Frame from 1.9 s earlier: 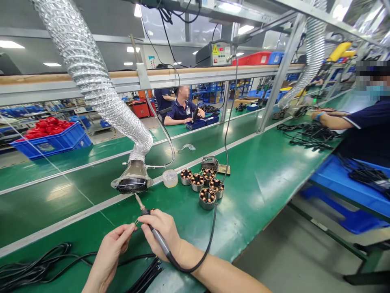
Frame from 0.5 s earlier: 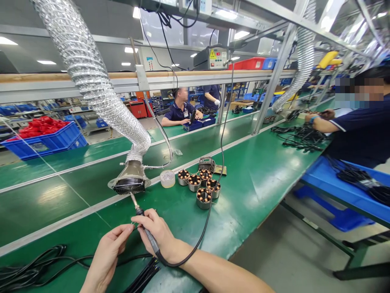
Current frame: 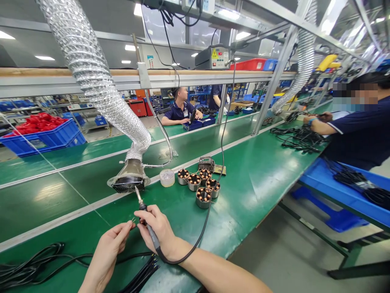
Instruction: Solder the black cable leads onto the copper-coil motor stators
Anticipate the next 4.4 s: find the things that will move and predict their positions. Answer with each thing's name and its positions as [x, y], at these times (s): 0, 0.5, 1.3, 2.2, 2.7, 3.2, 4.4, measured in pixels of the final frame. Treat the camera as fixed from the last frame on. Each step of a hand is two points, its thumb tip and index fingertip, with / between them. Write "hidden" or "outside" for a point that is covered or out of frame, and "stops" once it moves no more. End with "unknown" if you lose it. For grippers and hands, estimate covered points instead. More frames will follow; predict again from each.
soldering iron: [150, 229] [148, 229] [146, 225] [150, 229] [169, 224] [225, 225] [179, 221]
copper-coil motor stator: hidden hidden [139, 221] [127, 218] [121, 217] [106, 211] [106, 211]
copper-coil motor stator: [204, 197] [204, 197] [204, 197] [204, 197] [204, 197] [204, 197] [171, 214]
black power cable: [37, 262] [37, 261] outside [34, 264] [37, 264] [8, 275] [8, 275]
left hand: [132, 223]/[133, 229] [132, 222]/[133, 226] [126, 217]/[131, 228] [131, 223]/[133, 227] [102, 218]/[105, 219] [75, 228]/[83, 219] [142, 250]/[139, 254]
right hand: [142, 226]/[135, 214] [142, 227]/[134, 215] [139, 222]/[131, 212] [140, 226]/[133, 216] [158, 217]/[151, 206] [215, 210]/[209, 200] [178, 221]/[166, 217]

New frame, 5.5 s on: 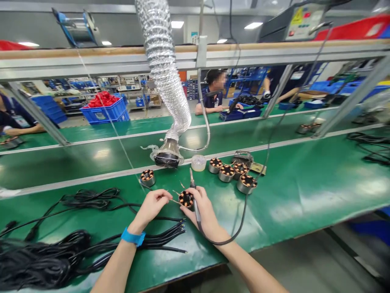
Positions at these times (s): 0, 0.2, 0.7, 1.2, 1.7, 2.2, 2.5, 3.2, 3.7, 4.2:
soldering iron: [196, 204] [194, 202] [193, 201] [191, 198] [189, 194] [190, 195] [189, 196] [191, 197] [190, 198] [182, 198]
copper-coil motor stator: [186, 200] [184, 199] [183, 197] [180, 195] [179, 196] stops
black power cable: hidden hidden hidden hidden hidden hidden hidden [109, 239] [95, 243] [123, 207]
left hand: [169, 197]/[171, 200] [173, 200]/[170, 208] [170, 191]/[169, 201] [166, 183]/[170, 192] [169, 189]/[169, 196] [170, 193]/[169, 199] [172, 188]/[172, 195] [173, 222]/[173, 219] [168, 201]/[169, 202] [166, 199]/[163, 209]
right hand: [185, 207]/[185, 194] [184, 208]/[184, 192] [181, 208]/[182, 191] [180, 202]/[180, 189] [179, 202]/[178, 189] [178, 202]/[178, 189] [177, 201]/[178, 189] [177, 202]/[179, 188] [176, 197]/[176, 188] [169, 197]/[168, 188]

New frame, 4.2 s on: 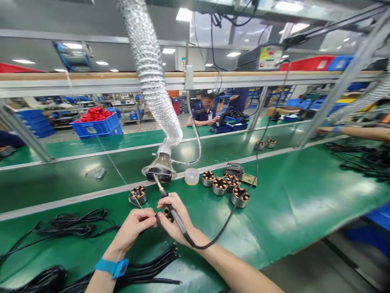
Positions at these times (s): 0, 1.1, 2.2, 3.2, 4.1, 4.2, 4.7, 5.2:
soldering iron: [174, 215] [170, 219] [195, 207] [193, 212] [195, 211] [195, 211] [188, 212] [173, 216]
copper-coil motor stator: [169, 214] [159, 213] [167, 214] [167, 214] [167, 214] [167, 214] [167, 214] [163, 214]
black power cable: [110, 230] [87, 269] [86, 268] [85, 268] [91, 266] stops
thin solder wire: [105, 151] [91, 144] [101, 143] [100, 144] [103, 144] stops
left hand: [158, 217]/[154, 229] [162, 221]/[165, 218] [155, 209]/[153, 214] [155, 207]/[153, 213] [156, 207]/[153, 213] [156, 207]/[153, 213] [156, 208]/[154, 214] [160, 209]/[158, 216]
right hand: [161, 215]/[160, 206] [157, 214]/[154, 206] [176, 199]/[172, 203] [174, 205]/[171, 214] [177, 204]/[172, 212] [177, 204]/[172, 212] [172, 202]/[167, 205] [164, 207]/[155, 201]

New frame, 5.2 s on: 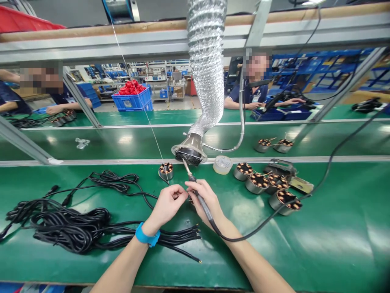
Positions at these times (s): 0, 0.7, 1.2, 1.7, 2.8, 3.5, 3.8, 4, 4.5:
soldering iron: [204, 204] [202, 207] [203, 208] [236, 213] [240, 207] [199, 207] [201, 211] stops
left hand: [188, 192]/[186, 198] [187, 194]/[186, 199] [188, 193]/[182, 201] [188, 194]/[182, 199] [187, 193]/[182, 199] [190, 193]/[187, 198] [191, 198]/[187, 203] [192, 199]/[188, 205] [189, 197]/[182, 205]
right hand: [193, 192]/[186, 184] [192, 194]/[184, 188] [191, 196]/[185, 189] [213, 197]/[205, 203] [217, 193]/[208, 200] [192, 197]/[183, 189] [193, 200]/[184, 192] [193, 202]/[184, 194] [195, 205]/[187, 193]

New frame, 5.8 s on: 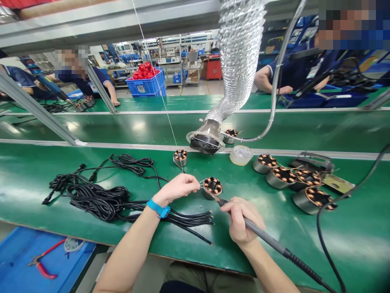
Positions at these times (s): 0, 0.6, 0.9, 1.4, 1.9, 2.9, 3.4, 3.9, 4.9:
soldering iron: [257, 230] [258, 222] [261, 221] [262, 222] [266, 223] [266, 224] [261, 223] [254, 216] hidden
black power cable: [138, 203] [139, 202] [139, 203] [139, 203] [141, 203] [140, 203] [136, 206] [138, 207] [150, 205]
thin solder wire: [161, 94] [161, 95] [161, 95] [162, 95] [161, 92] [158, 93] [152, 95] [153, 122] hidden
left hand: [200, 187]/[198, 191] [202, 186]/[198, 190] [201, 186]/[198, 191] [203, 185]/[199, 190] [207, 186]/[199, 191] [202, 176]/[200, 183] [194, 172]/[183, 176] [178, 155]/[182, 162] [161, 131]/[157, 128]
right hand: [234, 205]/[223, 210] [235, 200]/[224, 206] [243, 199]/[229, 205] [243, 200]/[230, 204] [247, 201]/[231, 204] [246, 200]/[232, 202] [241, 199]/[230, 200] [241, 199]/[230, 199] unknown

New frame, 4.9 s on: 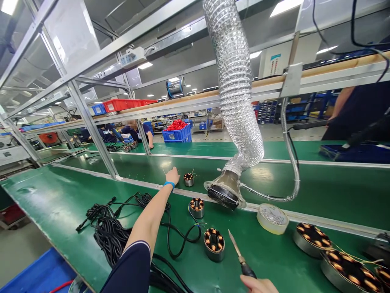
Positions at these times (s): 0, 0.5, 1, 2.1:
soldering iron: hidden hidden [260, 274] outside
copper-coil motor stator: hidden hidden [175, 170] [299, 271]
copper-coil motor stator: [189, 180] [179, 179] [179, 171] outside
left hand: [179, 176]/[177, 173] [185, 182]/[183, 178] [183, 173]/[179, 174] [272, 258]/[259, 247]

